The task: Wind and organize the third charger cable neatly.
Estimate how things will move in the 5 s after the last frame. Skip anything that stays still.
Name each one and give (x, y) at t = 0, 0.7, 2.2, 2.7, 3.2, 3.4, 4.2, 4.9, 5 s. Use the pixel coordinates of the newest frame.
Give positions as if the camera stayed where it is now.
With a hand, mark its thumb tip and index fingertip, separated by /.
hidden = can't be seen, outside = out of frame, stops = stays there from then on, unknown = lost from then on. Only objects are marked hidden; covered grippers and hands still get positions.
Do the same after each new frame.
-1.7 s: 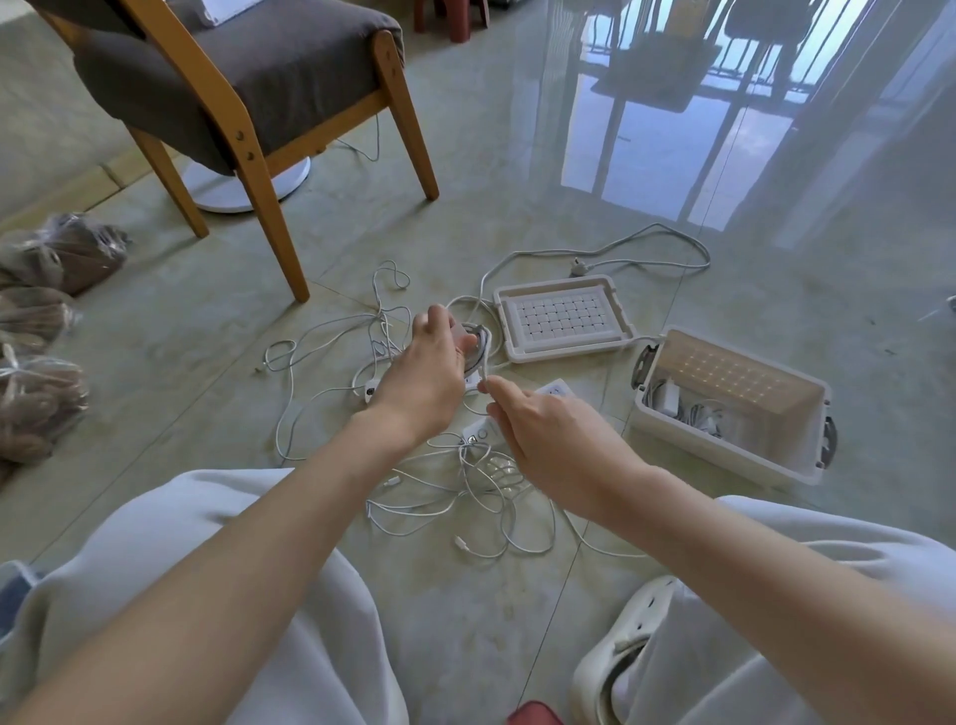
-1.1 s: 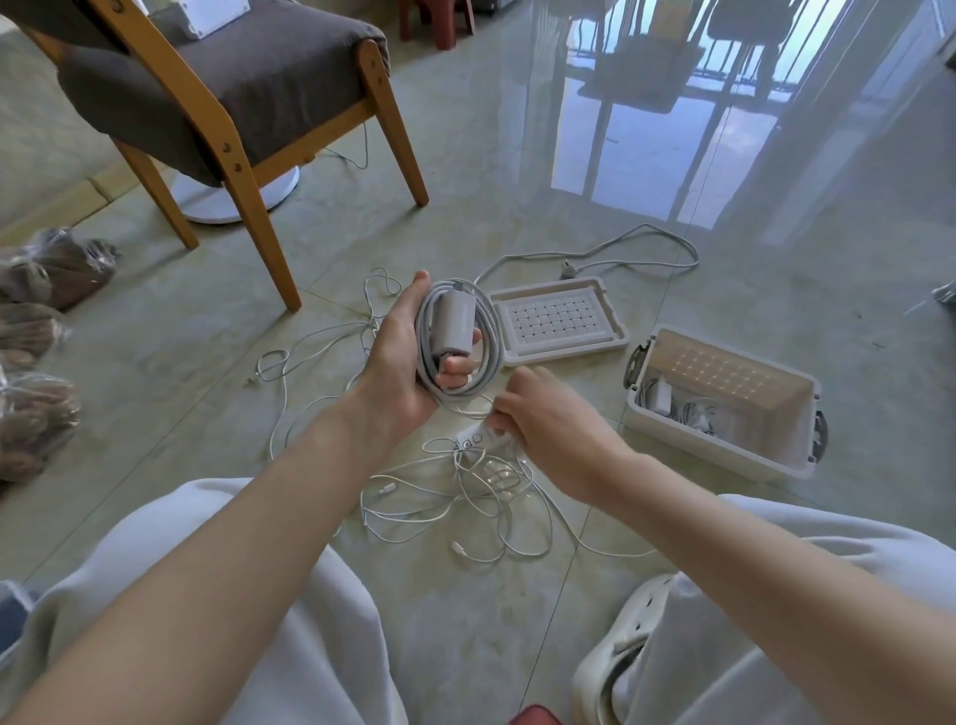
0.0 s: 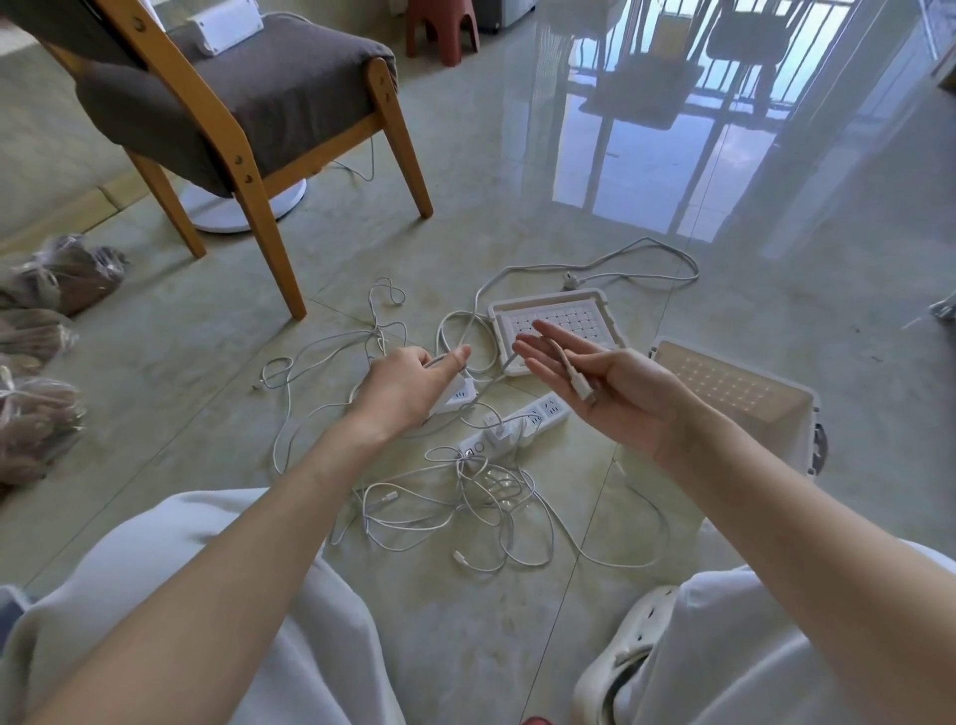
white charger with coiled grey cable: (444, 374) (437, 374) (463, 367) (461, 374) (465, 372) (470, 379) (460, 377) (442, 354) (444, 353)
left hand: (466, 341)/(425, 381) (440, 317)/(441, 367) (442, 327)/(481, 354) (445, 337)/(478, 371) (451, 334)/(485, 362) (455, 331)/(488, 369) (451, 323)/(468, 365) (426, 313)/(454, 344) (432, 315)/(460, 346)
right hand: (552, 369)/(525, 327) (545, 370)/(525, 357) (499, 420)/(492, 426) (508, 425)/(481, 433) (512, 396)/(508, 363) (510, 369)/(511, 345) (559, 367)/(544, 380) (547, 394)/(534, 410) (531, 395)/(517, 409)

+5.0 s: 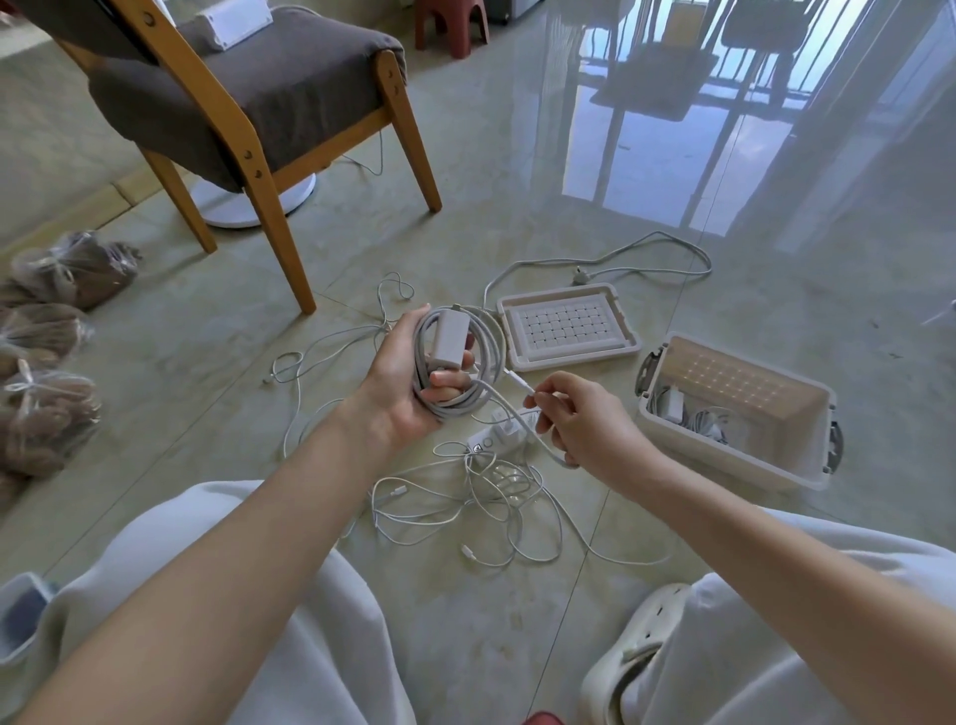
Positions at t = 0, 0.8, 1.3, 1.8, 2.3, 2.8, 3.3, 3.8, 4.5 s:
white charger with coiled grey cable: (453, 348) (481, 370) (484, 367) (478, 365) (486, 378) (474, 377) (471, 363) (497, 358) (501, 367)
left hand: (440, 311)/(469, 342) (472, 334)/(506, 367) (469, 329)/(505, 362) (459, 329)/(495, 357) (471, 332)/(506, 366) (464, 332)/(487, 373) (458, 316)/(486, 350) (485, 311)/(519, 352) (491, 330)/(520, 362)
right hand: (540, 391)/(526, 405) (505, 394)/(488, 400) (506, 400)/(490, 377) (509, 400)/(502, 403) (506, 365)/(518, 352) (542, 352)/(527, 352) (580, 360)/(564, 367) (531, 380)/(517, 381) (533, 422)/(500, 376)

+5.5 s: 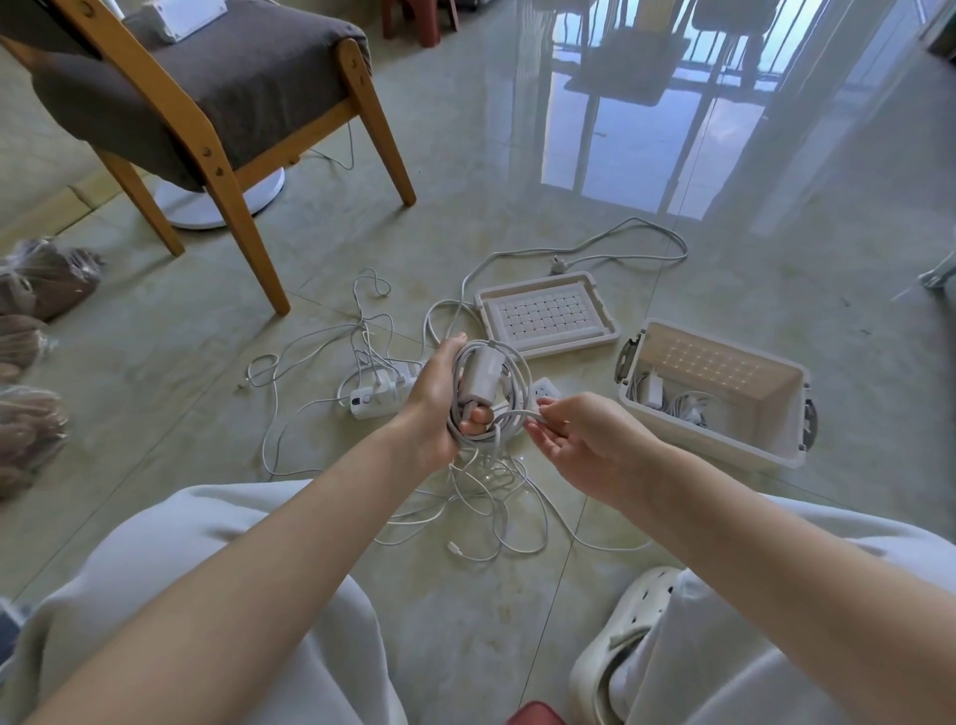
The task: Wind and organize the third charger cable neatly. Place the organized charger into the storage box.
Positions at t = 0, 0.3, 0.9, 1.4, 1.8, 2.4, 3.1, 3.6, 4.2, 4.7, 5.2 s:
white charger with coiled grey cable: (484, 383) (498, 386) (501, 400) (514, 381) (574, 308) (609, 326) (677, 369) (728, 410) (731, 412) stops
left hand: (469, 338)/(501, 376) (483, 337)/(512, 387) (492, 349)/(510, 394) (501, 336)/(524, 377) (567, 237)/(591, 287) (636, 292)/(618, 297) (654, 359)/(649, 355) (653, 409)/(667, 412) (645, 395)/(670, 398) (647, 396)/(673, 396) (531, 388)/(515, 388)
right hand: (536, 421)/(521, 403) (533, 421)/(522, 382) (519, 377)/(514, 367) (542, 374)/(532, 370) (652, 283)/(633, 283) (638, 280)/(595, 317) (699, 342)/(687, 358) (753, 396)/(754, 403) (717, 415)/(732, 437) (702, 400)/(698, 400) (559, 410)/(543, 382)

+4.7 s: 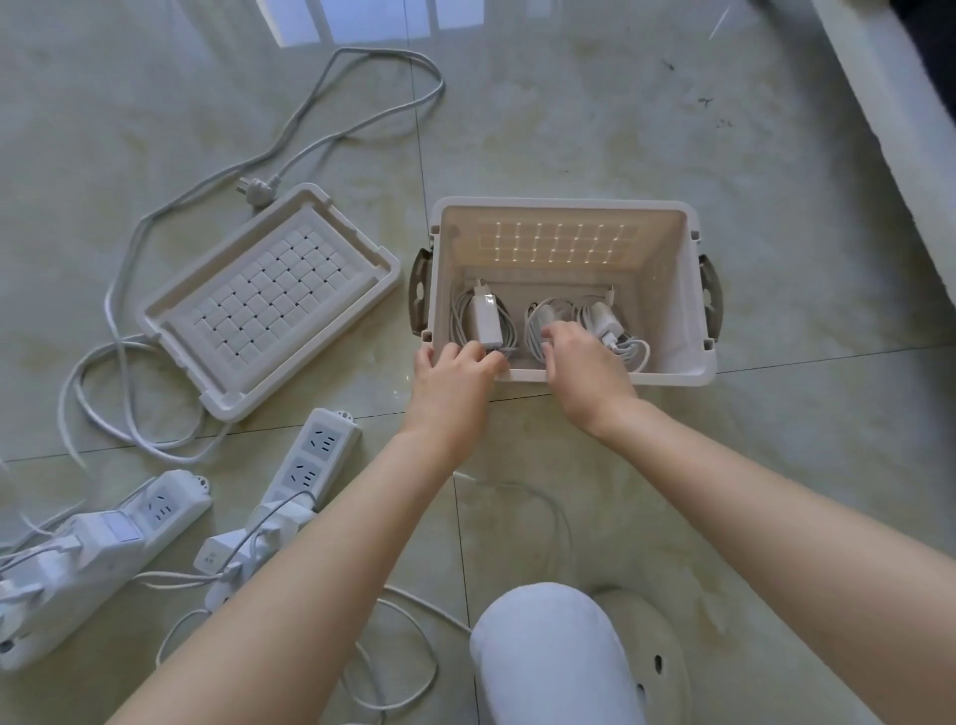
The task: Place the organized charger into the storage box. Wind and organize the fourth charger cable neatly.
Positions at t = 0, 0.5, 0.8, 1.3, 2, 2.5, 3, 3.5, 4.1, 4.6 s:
large white square charger with cable: (287, 525) (287, 525) (287, 525) (320, 442) (345, 461) (346, 470) (354, 466) (350, 467) (325, 376) (319, 425)
slim white power strip: (287, 505) (287, 505) (285, 495) (298, 434) (313, 448) (316, 444) (325, 444) (329, 442) (320, 465) (340, 477)
left hand: (468, 381)/(506, 356) (250, 514)/(245, 498) (262, 599)/(259, 525) (287, 474)/(268, 457) (321, 505)/(290, 462) (320, 508)/(289, 468) (317, 504)/(292, 466) (321, 503)/(299, 470) (309, 491)/(284, 466) (250, 459)/(286, 474)
right hand: (548, 341)/(544, 336) (338, 496)/(287, 461) (288, 537)/(248, 510) (330, 441)/(287, 424) (314, 477)/(345, 433) (304, 462)/(324, 472) (317, 461)/(331, 474) (322, 461)/(330, 472) (273, 372)/(313, 392) (259, 426)/(290, 447)

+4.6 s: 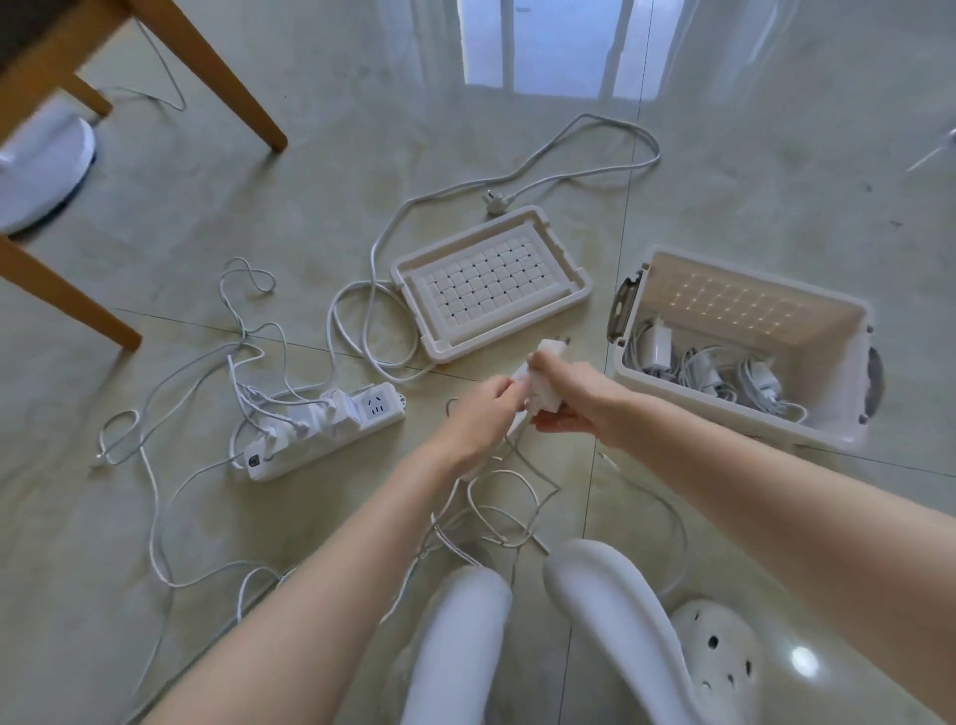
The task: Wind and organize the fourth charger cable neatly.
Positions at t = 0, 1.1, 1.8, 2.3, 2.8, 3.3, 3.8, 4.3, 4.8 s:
large white square charger with cable: (545, 375) (872, 193) hidden hidden outside outside outside outside hidden
left hand: (530, 374)/(534, 396) (729, 451)/(768, 422) (334, 271)/(467, 294) unknown
right hand: (529, 358)/(526, 383) (672, 131)/(730, 158) (549, 554)/(540, 483) (574, 590)/(613, 638) (489, 524)/(510, 536) (500, 542)/(483, 623) (593, 538)/(581, 528) (648, 658)/(615, 602) outside/(712, 723)

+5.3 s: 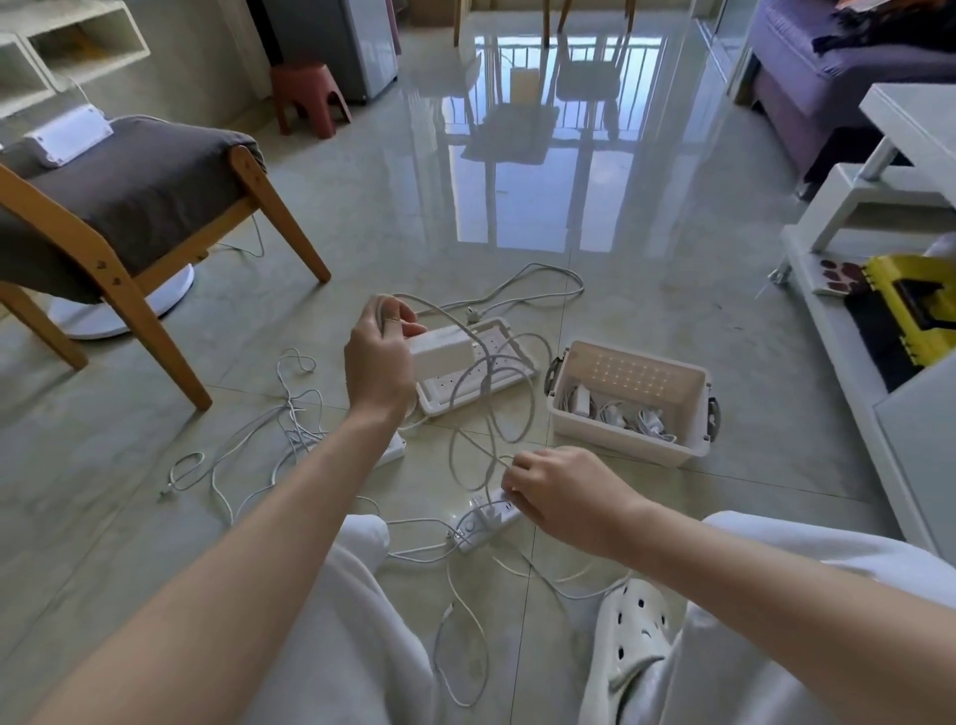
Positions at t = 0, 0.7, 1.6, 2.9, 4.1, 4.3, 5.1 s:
large white square charger with cable: (439, 353) (386, 395) (398, 457) (403, 352) (406, 413) (418, 402) (386, 355)
left hand: (384, 296)/(413, 320) (356, 320)/(367, 355) (424, 390)/(417, 421) (401, 339)/(421, 351) (426, 390)/(409, 399) (427, 380)/(416, 387) (381, 323)/(371, 346)
right hand: (497, 482)/(505, 483) (526, 363)/(492, 350) (421, 402)/(422, 409) (408, 459)/(402, 449) (462, 363)/(490, 401) (477, 342)/(490, 377) (394, 460)/(390, 470)

